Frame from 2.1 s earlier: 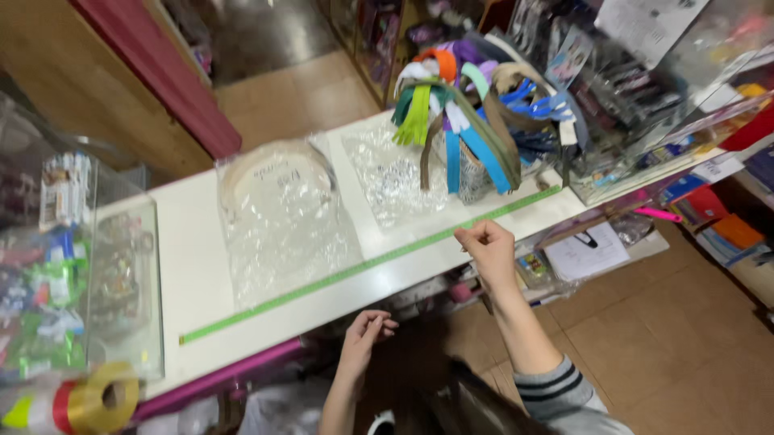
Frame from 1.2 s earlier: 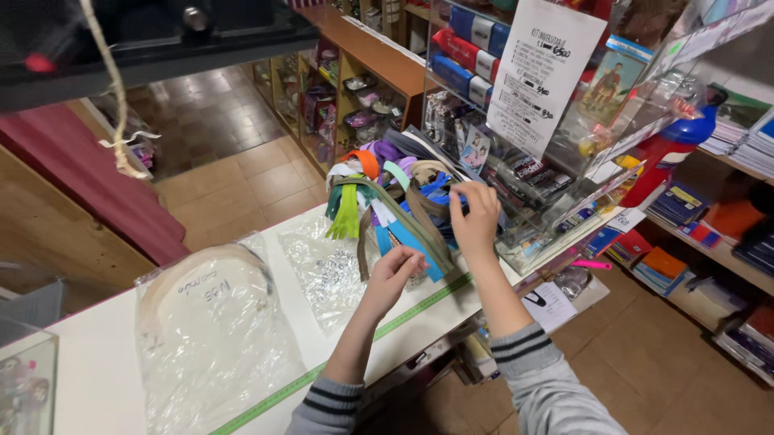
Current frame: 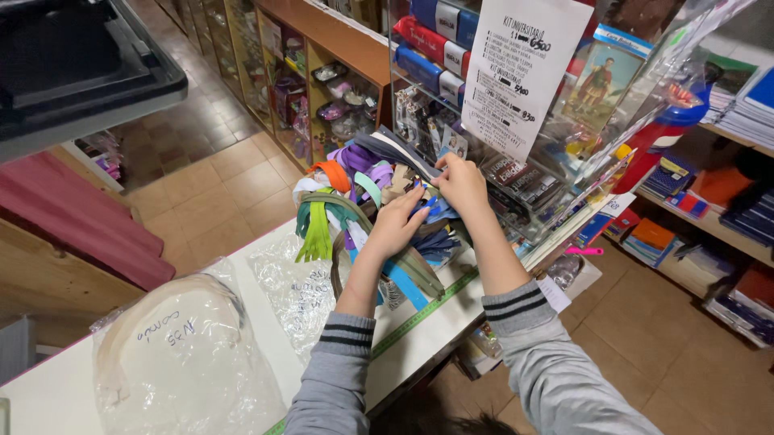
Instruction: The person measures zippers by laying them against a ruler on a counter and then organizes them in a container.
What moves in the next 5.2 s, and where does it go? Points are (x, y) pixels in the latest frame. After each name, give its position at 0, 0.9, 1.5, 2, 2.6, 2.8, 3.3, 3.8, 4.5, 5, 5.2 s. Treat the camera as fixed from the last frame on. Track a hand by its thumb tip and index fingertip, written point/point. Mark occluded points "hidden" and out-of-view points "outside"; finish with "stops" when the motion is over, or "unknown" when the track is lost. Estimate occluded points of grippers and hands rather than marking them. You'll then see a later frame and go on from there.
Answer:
cream zipper: (411, 156) (394, 255) outside outside outside outside outside outside outside outside outside
left hand: (427, 210)/(425, 188) (400, 232)/(419, 216) (215, 428)/(231, 412) outside outside outside outside outside outside outside outside
right hand: (439, 179)/(438, 169) (413, 248)/(419, 238) outside outside outside/(297, 433) outside outside outside outside outside outside

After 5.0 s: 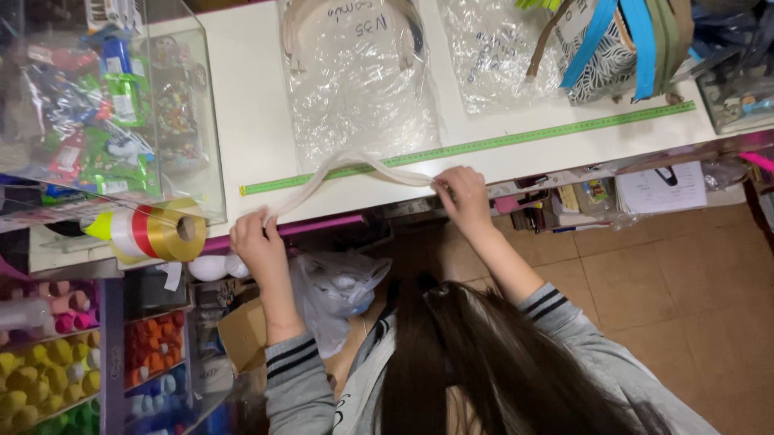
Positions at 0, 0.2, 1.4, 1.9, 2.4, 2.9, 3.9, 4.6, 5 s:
cream zipper: (352, 156) (355, 148) (373, 76) (374, 83) (362, 37) (331, 33) (354, 10) stops
clear plastic bag with cream zippers: (360, 82) (360, 82) (358, 84) (358, 106) (367, 121) (366, 122) (367, 119) (359, 88) (363, 97)
left hand: (276, 216)/(266, 212) (293, 216)/(292, 215) (367, 155)/(356, 139) (403, 207)/(386, 175) (409, 236)/(408, 195) (413, 240)/(403, 224) (419, 223)/(404, 194) (391, 139)/(363, 121) (407, 184)/(384, 155)
right hand: (433, 186)/(434, 180) (434, 186)/(431, 180) (401, 148)/(405, 139) (393, 165)/(378, 137) (338, 59)/(348, 56) (313, 105)/(323, 123) (335, 144)/(330, 119) (345, 85)/(369, 12) (363, 138)/(359, 102)

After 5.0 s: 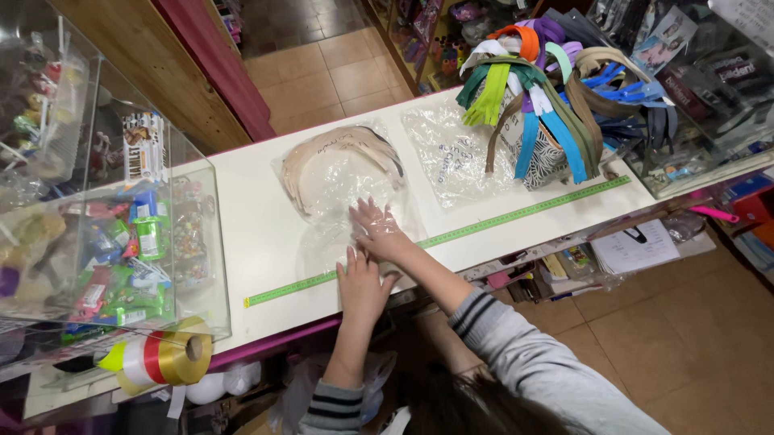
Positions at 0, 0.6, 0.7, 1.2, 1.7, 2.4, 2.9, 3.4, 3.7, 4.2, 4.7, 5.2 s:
cream zipper: hidden hidden hidden hidden (659, 64) (653, 43) (623, 105) (496, 249) (460, 280) (408, 298) (352, 306) (346, 326)
left hand: (398, 274)/(374, 251) (505, 298)/(504, 275) (532, 288)/(532, 270) (598, 135)/(601, 127) (657, 69)/(654, 53) (631, 84)/(629, 75) (607, 45)/(635, 50) (486, 202)/(534, 217) (428, 254)/(443, 257) (324, 306)/(338, 304) (260, 331)/(231, 327) (286, 328)/(268, 320)
right hand: (355, 238)/(348, 209) (502, 263)/(492, 261) (520, 257)/(511, 255) (641, 116)/(642, 106) (611, 104)/(610, 97) (691, 90)/(688, 77) (636, 156)/(629, 148) (530, 277)/(523, 275) (529, 293)/(521, 294) (501, 276)/(498, 272) (440, 273)/(442, 252) (436, 281)/(431, 273)

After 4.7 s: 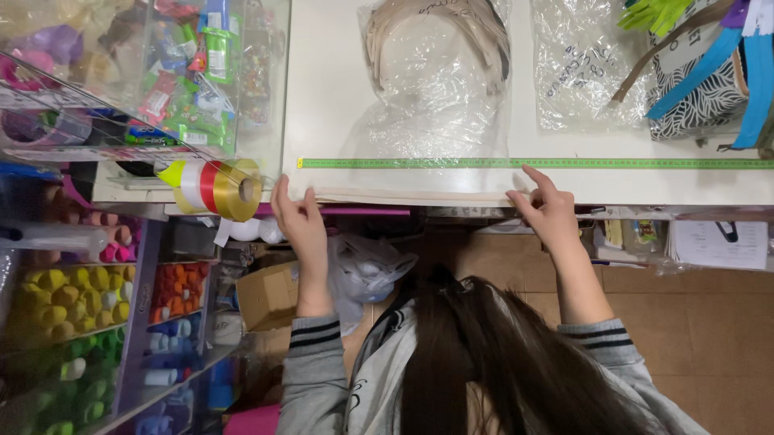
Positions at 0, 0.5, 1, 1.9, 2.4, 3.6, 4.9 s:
cream zipper: (409, 197) (395, 215) (375, 192) (411, 190) (404, 178) (404, 177) (413, 192)
left hand: (311, 191)/(284, 178) (337, 197)/(321, 182) (365, 192)/(354, 178) (323, 192)/(319, 176) (326, 190)/(322, 175) (323, 190)/(319, 173) (341, 198)/(346, 201)
right hand: (513, 194)/(524, 172) (505, 201)/(505, 191) (374, 215)/(380, 179) (519, 203)/(513, 196) (497, 201)/(493, 189) (503, 192)/(494, 181) (490, 199)/(497, 198)

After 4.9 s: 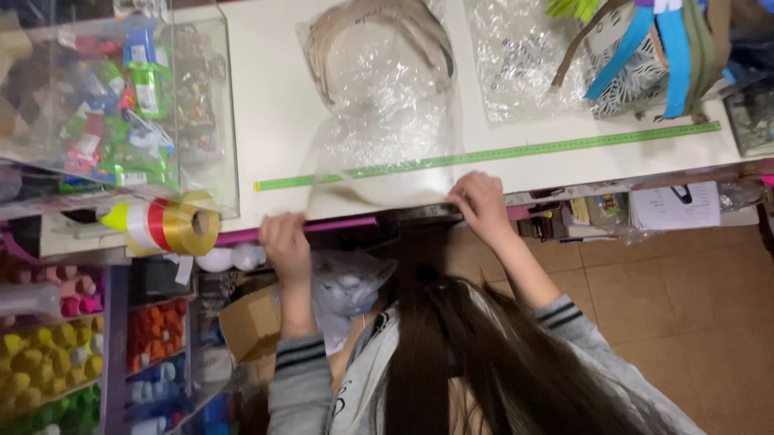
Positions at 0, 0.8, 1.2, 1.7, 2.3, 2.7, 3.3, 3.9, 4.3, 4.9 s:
cream zipper: (369, 201) (418, 197) (408, 135) (400, 59) (396, 28) (382, 18) (370, 1) outside (367, 2) (369, 4)
left hand: (299, 217)/(304, 219) (319, 234)/(322, 244) (343, 220)/(343, 219) (401, 152)/(385, 130) (428, 199)/(426, 172) (429, 196)/(425, 166) (433, 188)/(424, 160) (426, 198)/(419, 175) (429, 187)/(419, 165) (429, 189)/(421, 161)
right hand: (444, 197)/(452, 196) (507, 194)/(500, 183) (478, 202)/(474, 190) (401, 134)/(399, 112) (372, 112)/(364, 85) (341, 67)/(320, 31) (405, 17)/(406, 14) (332, 59)/(321, 61) (311, 36)/(298, 14) (387, 52)/(402, 54)

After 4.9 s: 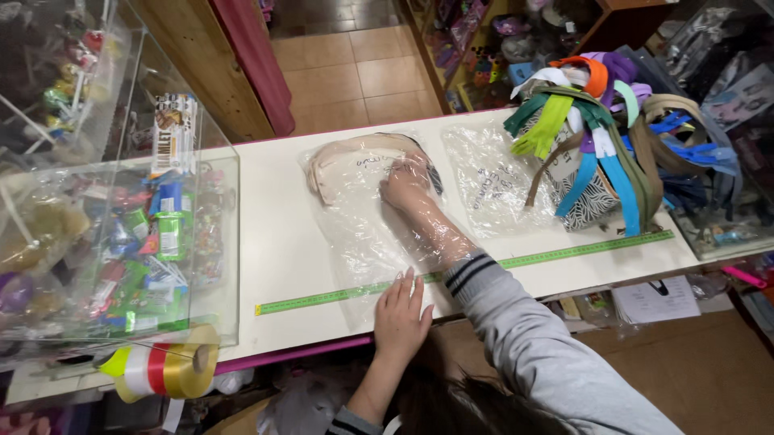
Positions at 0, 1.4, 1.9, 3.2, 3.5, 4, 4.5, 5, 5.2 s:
clear plastic bag with cream zippers: (381, 220) (382, 193) stops
bundle of beige zippers: (669, 106) (669, 106) (669, 106) (667, 94) (667, 99) (660, 104) (662, 106) (665, 122) (661, 127)
left hand: (431, 304)/(421, 278) (473, 339)/(483, 319) (638, 250)/(659, 228) (673, 106)/(662, 92) (656, 103)/(654, 101) (646, 106)/(647, 106) (655, 108)/(655, 111) (667, 120)/(666, 115) (669, 126)/(669, 120)
right hand: (382, 180)/(395, 180) (513, 361)/(494, 341) (664, 237)/(654, 224) (684, 105)/(688, 101) (680, 106)/(696, 102) (695, 106)/(703, 108) (686, 105)/(716, 103) (731, 101)/(743, 109) (723, 101)/(734, 114)

